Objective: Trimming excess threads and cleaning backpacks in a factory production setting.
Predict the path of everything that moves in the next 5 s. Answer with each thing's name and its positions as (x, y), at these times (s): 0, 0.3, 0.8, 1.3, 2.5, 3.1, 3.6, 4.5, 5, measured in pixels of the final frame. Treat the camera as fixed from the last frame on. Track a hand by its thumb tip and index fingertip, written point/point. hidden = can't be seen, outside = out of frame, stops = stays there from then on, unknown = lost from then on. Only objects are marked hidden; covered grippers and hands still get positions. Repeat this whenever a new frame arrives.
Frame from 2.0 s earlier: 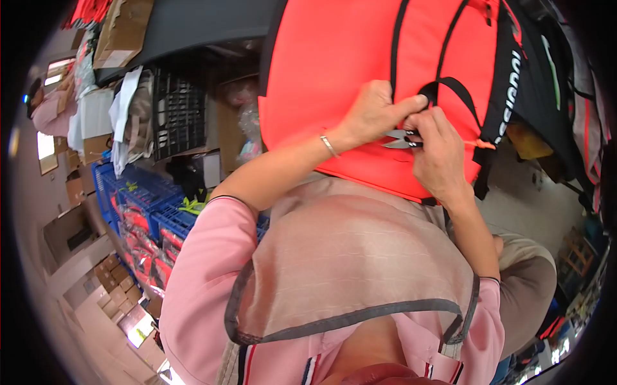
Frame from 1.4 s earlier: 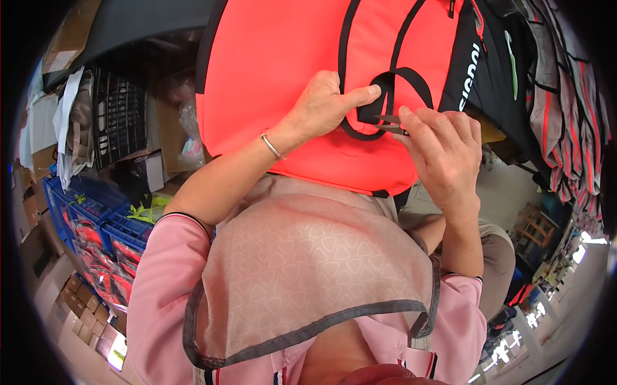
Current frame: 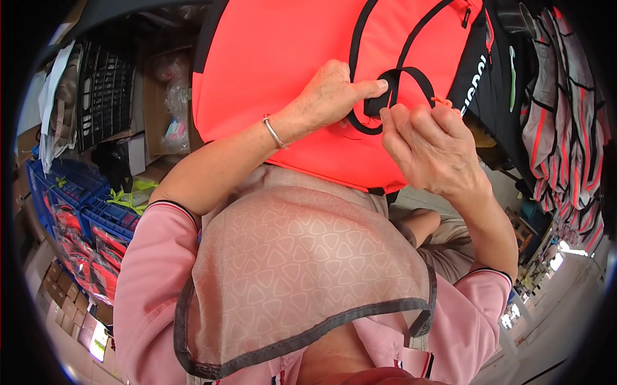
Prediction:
thread snips: hidden (415, 118) (370, 148) (404, 187) hidden (398, 151) (371, 151) (399, 126) (398, 126)
left hand: (381, 87)/(342, 100) (382, 86)/(366, 101) (382, 87)/(349, 102) (379, 84)/(351, 99) (387, 87)/(345, 97) (384, 86)/(353, 101) (380, 87)/(345, 100) (386, 84)/(374, 104) (387, 84)/(375, 102)
right hand: (399, 131)/(398, 118) (412, 132)/(418, 107) (384, 133)/(368, 121) (396, 186)/(389, 170) (399, 131)/(399, 122) (404, 136)/(388, 117) (387, 131)/(380, 127) (391, 135)/(409, 126) (390, 135)/(406, 125)

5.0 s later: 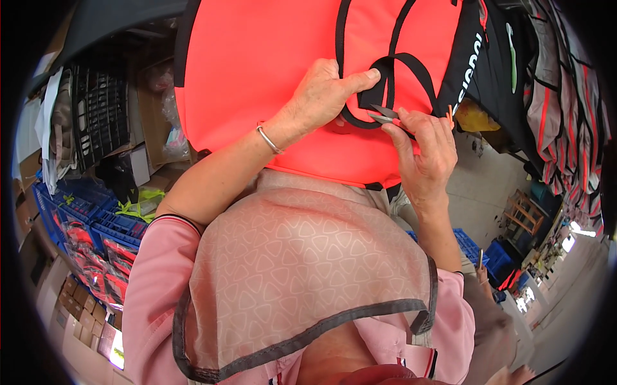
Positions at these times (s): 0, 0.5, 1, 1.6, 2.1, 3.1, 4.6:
neon red backpack: (316, 53) (317, 50) (317, 51) (320, 53) (317, 54) (319, 51) (357, 27)
thread snips: (390, 117) (387, 110) (388, 111) (394, 115) (404, 113) (423, 109) outside
left hand: (375, 73)/(365, 94) (380, 71)/(373, 91) (381, 71)/(373, 91) (383, 78)/(371, 99) (381, 81)/(364, 102) (375, 67)/(349, 100) (264, 22)/outside
right hand: (383, 127)/(399, 116) (389, 119)/(403, 106) (392, 118)/(403, 109) (400, 123)/(410, 115) (405, 133)/(396, 124) (406, 115)/(419, 82) outside

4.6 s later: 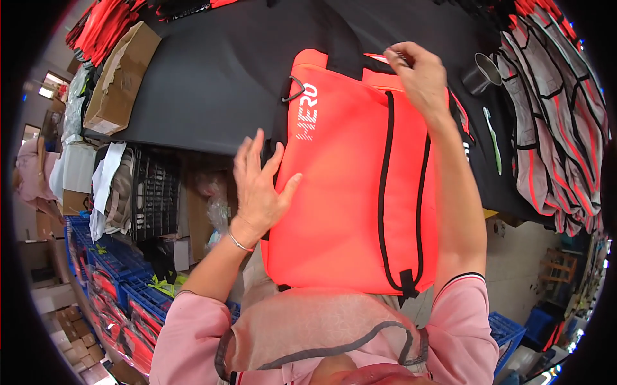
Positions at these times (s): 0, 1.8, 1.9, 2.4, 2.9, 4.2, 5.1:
neon red backpack: (357, 168) (345, 171) (345, 171) (345, 170) (345, 171) (342, 171) (346, 160)
thread snips: (400, 58) (338, 80) (338, 80) (335, 78) (335, 79) (365, 56) (368, 92)
left hand: (291, 172)/(276, 143) (317, 67)/(307, 87) (316, 67)/(308, 88) (318, 66)/(309, 88) (316, 68)/(310, 90) (340, 132)/(340, 117) outside
right hand: (389, 54)/(394, 57) (337, 86)/(347, 79) (337, 86)/(347, 79) (337, 80)/(346, 77) (338, 79)/(348, 79) (343, 56)/(361, 53) (348, 89)/(359, 57)

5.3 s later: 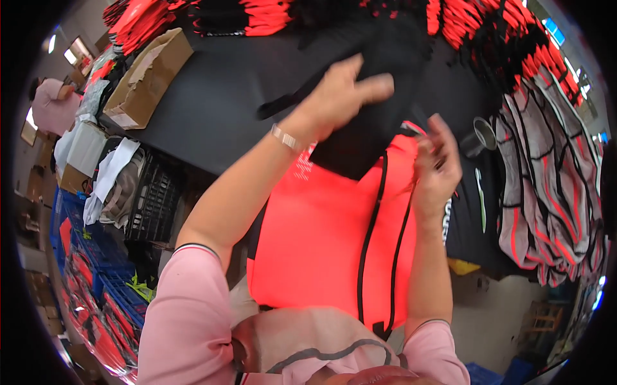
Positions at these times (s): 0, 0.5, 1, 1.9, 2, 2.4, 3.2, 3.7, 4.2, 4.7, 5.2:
neon red backpack: (345, 226) (352, 229) (345, 230) (343, 230) (343, 231) (336, 250) (337, 245) (331, 255) stops
thread snips: (433, 154) (399, 203) (381, 253) (371, 249) (364, 256) (375, 260) (338, 253) (358, 279) (318, 314) (350, 306) (330, 299)
left hand: (391, 88)/(388, 76) (355, 243)/(361, 221) (341, 247)/(346, 234) (342, 252)/(347, 241) (337, 258)/(342, 246) (277, 287)/(274, 264) (252, 281)/(240, 272) (290, 291)/(284, 278) (302, 287)/(298, 278) (311, 307)/(311, 283) (313, 305)/(311, 279)
right hand: (412, 141)/(425, 120) (373, 199)/(374, 209) (379, 254)/(383, 248) (366, 255)/(371, 255) (362, 259)/(366, 260) (355, 262)/(365, 252) (321, 256)/(334, 248) (336, 276)/(344, 271) (329, 302)/(326, 299) (336, 302)/(344, 293) (331, 306)/(342, 296)

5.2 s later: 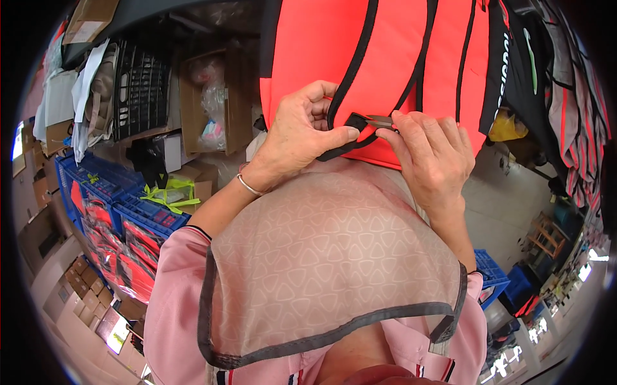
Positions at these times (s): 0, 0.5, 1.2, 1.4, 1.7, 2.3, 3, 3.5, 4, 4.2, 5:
neon red backpack: (384, 58) (380, 57) (378, 60) (379, 61) (378, 62) (381, 59) (387, 49) (388, 27) (379, 32) (379, 35) (387, 35)
thread snips: (383, 122) (376, 121) (384, 116) (382, 116) (381, 115) (379, 141) (464, 115) outside (399, 6) (401, 6) outside
left hand: (360, 133)/(352, 98) (353, 132)/(345, 96) (357, 132)/(348, 92) (357, 132)/(347, 93) (358, 133)/(350, 94) (356, 120)/(349, 84) (350, 144)/(339, 117) (327, 123)/(300, 123) outside outside (324, 68)/(300, 47)
right hand: (384, 134)/(402, 116) (385, 132)/(397, 118) (389, 124)/(401, 112) (390, 124)/(401, 113) (388, 121)/(399, 112) (393, 124)/(387, 112) (440, 111)/(438, 94) outside (385, 2)/outside (387, 3)/outside outside

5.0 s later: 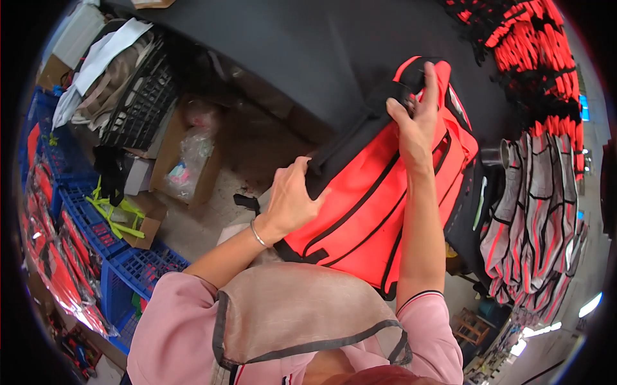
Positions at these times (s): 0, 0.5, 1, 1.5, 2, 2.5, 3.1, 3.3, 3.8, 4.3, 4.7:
neon red backpack: (386, 188) (401, 207) (392, 208) (383, 199) (386, 201) (388, 209) (387, 211) (386, 211) (385, 213) (398, 205) (392, 204)
thread snips: (409, 106) (453, 169) (463, 165) (458, 153) (397, 150) (338, 184) (351, 178) (339, 186) (339, 181) (331, 187) (440, 114)
left hand: (325, 191)/(315, 165) (319, 226)/(316, 167) (321, 222)/(312, 165) (325, 220)/(313, 168) (342, 211)/(328, 184) (343, 213)/(329, 189) (342, 217)/(330, 195) (341, 216)/(329, 194) (338, 217)/(328, 193) (334, 215)/(324, 192) (331, 218)/(321, 193)
right hand: (392, 105)/(429, 70) (436, 159)/(460, 139) (449, 152)/(456, 142) (448, 142)/(452, 127) (390, 164)/(406, 136) (351, 183)/(354, 179) (358, 184)/(364, 177) (357, 188)/(356, 180) (354, 184)/(357, 178) (342, 193)/(348, 188) (430, 119)/(452, 96)

